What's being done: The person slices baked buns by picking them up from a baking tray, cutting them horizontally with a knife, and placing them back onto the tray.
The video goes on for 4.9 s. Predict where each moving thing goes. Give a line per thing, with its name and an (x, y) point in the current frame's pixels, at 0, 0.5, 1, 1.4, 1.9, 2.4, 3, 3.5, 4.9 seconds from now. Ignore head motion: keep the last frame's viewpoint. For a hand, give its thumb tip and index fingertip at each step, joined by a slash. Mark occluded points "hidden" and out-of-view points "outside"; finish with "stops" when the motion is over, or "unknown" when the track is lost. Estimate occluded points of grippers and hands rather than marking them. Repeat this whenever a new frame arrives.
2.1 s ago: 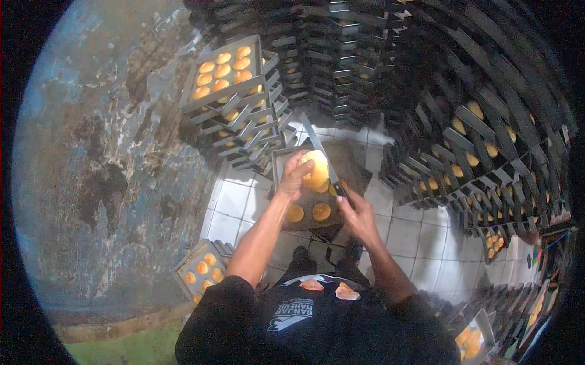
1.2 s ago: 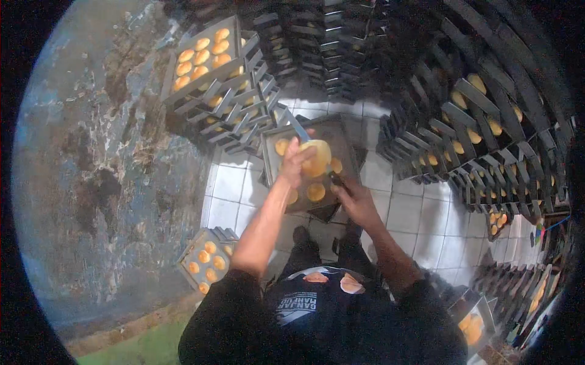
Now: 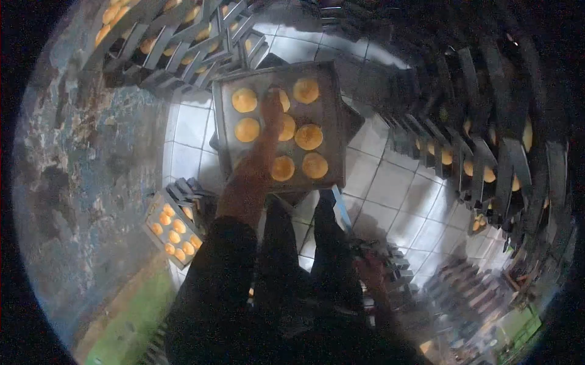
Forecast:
long knife with black handle: (345, 219) (345, 210) (291, 176) (279, 181) (280, 193) (194, 226) (214, 243) (239, 257) (271, 225)
round golden bun: (280, 100) (277, 106) (228, 139) (247, 161) (217, 165) (174, 186) (207, 204) (194, 191) (253, 202)
left hand: (275, 91)/(278, 91) (286, 115)/(281, 101) (213, 140)/(226, 130) (234, 157)/(249, 152) (197, 168)/(213, 157) (135, 191)/(154, 177) (156, 215)/(185, 191) (147, 205)/(175, 180) (222, 202)/(236, 193)
right hand: (354, 261)/(356, 254) (358, 247)/(355, 242) (312, 240)/(314, 226) (292, 218)/(293, 216) (282, 206)/(284, 207) (243, 283)/(243, 258) (264, 300)/(269, 272) (282, 305)/(282, 287) (296, 273)/(299, 252)

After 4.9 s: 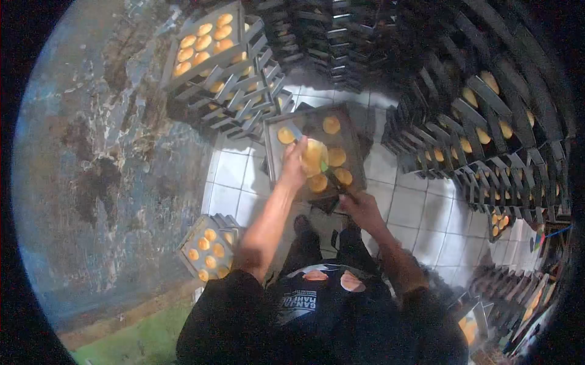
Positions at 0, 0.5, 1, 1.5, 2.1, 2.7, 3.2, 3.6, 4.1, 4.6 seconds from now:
long knife with black handle: (324, 168) (319, 151) (352, 198) (350, 194) (304, 139) (308, 159) (314, 145) (321, 147) (328, 169) (332, 174)
round golden bun: (314, 157) (320, 153) (308, 141) stops
round golden bun: (306, 168) (306, 168) (306, 168) (304, 159) (272, 135) (272, 133) (291, 140) (298, 140) (295, 145) (308, 152)
left hand: (305, 137)/(308, 140) (311, 137)/(317, 141) (293, 140)/(297, 146) (315, 163)/(304, 153) (252, 129)/(267, 124) (250, 122)/(266, 116) (270, 122)/(282, 120) (286, 123)/(289, 122) (288, 124)/(289, 123) (305, 136)/(304, 135)
right hand: (343, 201)/(342, 193) (336, 181)/(335, 171) (367, 233)/(366, 226) (367, 222)/(370, 214) (327, 183)/(328, 172) (330, 206)/(332, 188) (338, 197)/(340, 181) (344, 191)/(342, 181) (350, 207)/(350, 194) (350, 206)/(349, 196)

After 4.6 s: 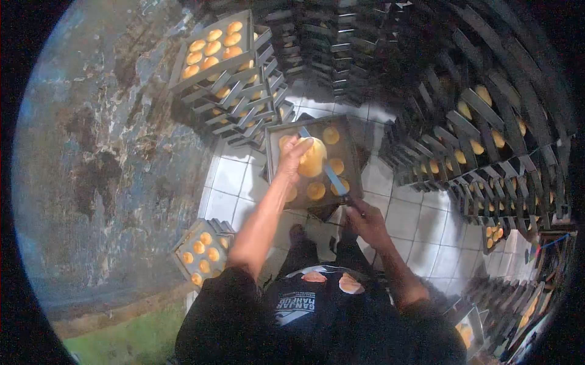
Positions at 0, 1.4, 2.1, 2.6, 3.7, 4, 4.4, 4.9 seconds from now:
long knife with black handle: (333, 177) (342, 218) (330, 185) (293, 157) (311, 159) (312, 163) (306, 163) (297, 167)
round golden bun: (311, 157) (315, 173) stops
round golden bun: (289, 159) (289, 159) (292, 159) (266, 143) (292, 157) (303, 161) (306, 164) (299, 166)
left hand: (310, 140)/(308, 140) (296, 156)/(298, 159) (293, 156)/(289, 155) (246, 135)/(258, 131) (285, 145)/(288, 140) (299, 151)/(302, 147) (302, 151)/(302, 148) (293, 153)/(293, 151)
right hand: (350, 207)/(348, 199) (356, 246)/(357, 244) (342, 215)/(343, 209) (313, 194)/(312, 183) (337, 193)/(334, 186) (331, 188)/(328, 181) (328, 187)/(327, 175) (313, 188)/(315, 178)

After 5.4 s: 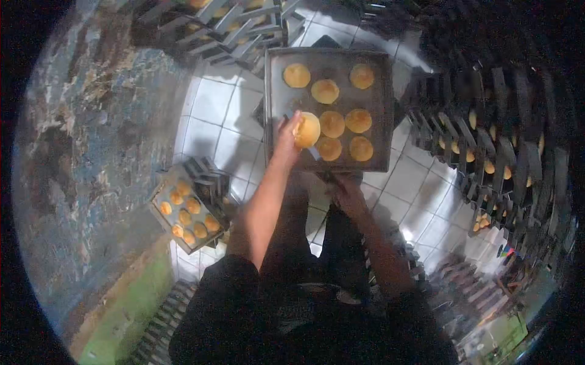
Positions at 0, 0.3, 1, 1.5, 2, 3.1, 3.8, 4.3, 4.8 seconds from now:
long knife with black handle: (319, 162) (349, 195) (370, 136) (373, 166) (398, 170) (418, 166) (398, 171) (385, 162) (360, 151)
round golden bun: (306, 129) (294, 110) (294, 110) (294, 110) hidden hidden hidden hidden hidden
round golden bun: (296, 76) (296, 76) (306, 73) (290, 87) (337, 125) (370, 149) (365, 148) (346, 132) (315, 105)
left hand: (297, 112)/(302, 112) (291, 88)/(280, 88) (306, 66)/(299, 64) (246, 64)/(281, 56) (305, 99)/(322, 85) (380, 125)/(370, 108) (375, 128)/(366, 110) (341, 102)/(336, 92) (296, 80)/(311, 80)
right hand: (334, 188)/(333, 178) (361, 233)/(362, 228) (379, 196)/(375, 191) (396, 247)/(403, 214) (412, 242)/(412, 217) (442, 220)/(442, 189) (419, 213)/(418, 184) (405, 210)/(404, 186) (380, 201)/(383, 178)

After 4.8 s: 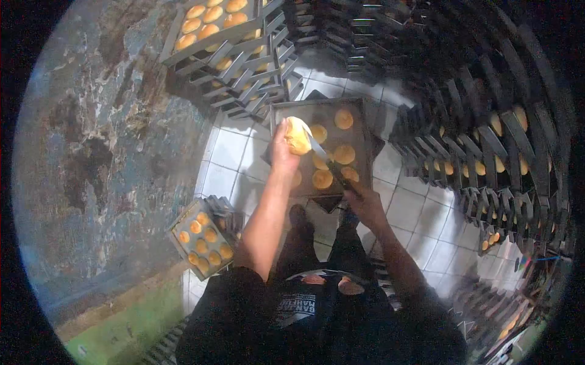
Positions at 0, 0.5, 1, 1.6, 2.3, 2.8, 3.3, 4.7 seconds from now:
long knife with black handle: (326, 160) (322, 156) (322, 164) (366, 149) (335, 193) (276, 205) (229, 235) (348, 200)
square metal baking tray: (321, 148) (321, 148) (321, 148) (321, 148) (318, 147) (244, 195) (196, 242) (202, 244)
round golden bun: (344, 119) (344, 119) (344, 119) (344, 119) (344, 118) (247, 159) (182, 219) (221, 245)
round golden bun: (317, 133) (317, 133) (317, 133) (317, 133) (320, 134) (239, 183) (186, 240) (192, 254)
round golden bun: (321, 160) (321, 160) (321, 160) (321, 160) (323, 159) (255, 202) (205, 243) (205, 247)
round golden bun: hidden hidden hidden hidden (291, 151) (228, 209) (194, 260) (192, 243)
round golden bun: (297, 135) (308, 136) (307, 139) (290, 138) (286, 129) (205, 202) (176, 254) (202, 229)
round golden bun: hidden hidden hidden hidden hidden (337, 146) (337, 146) (313, 173)
left hand: (284, 120)/(293, 120) (293, 121)/(302, 122) (284, 129)/(300, 127) (269, 128)/(280, 132) (279, 176)/(278, 185) (233, 239)/(236, 242) (206, 281)/(212, 282) (301, 174)/(294, 169)
right hand: (345, 192)/(347, 178) (335, 179)/(337, 166) (329, 182)/(331, 170) (376, 192)/(374, 183) (352, 230)/(352, 222) (301, 231)/(303, 223) (244, 246)/(245, 242) (354, 217)/(355, 213)

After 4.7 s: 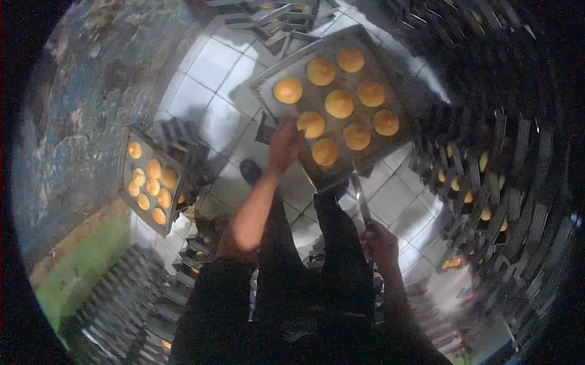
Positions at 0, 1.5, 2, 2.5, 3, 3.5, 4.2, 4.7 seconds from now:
long knife with black handle: (362, 201) (350, 157) (360, 151) (367, 142) (365, 159) (357, 185) (357, 127) (339, 150)
round golden bun: (310, 124) (302, 96) (302, 89) (316, 107) (312, 107) (310, 124) (337, 113) (329, 122)
left hand: (303, 131)/(295, 120) (300, 86)/(316, 86) (308, 74)/(317, 72) (332, 95)/(336, 90) (336, 100)/(331, 72) (347, 130)/(344, 83) (357, 106)/(357, 85) (327, 95)/(333, 98)
right hand: (364, 232)/(364, 222) (341, 232)/(357, 203) (348, 231)/(361, 205) (356, 222)/(371, 196) (356, 238)/(370, 213) (366, 255)/(374, 231) (361, 217)/(373, 188) (337, 202)/(351, 177)

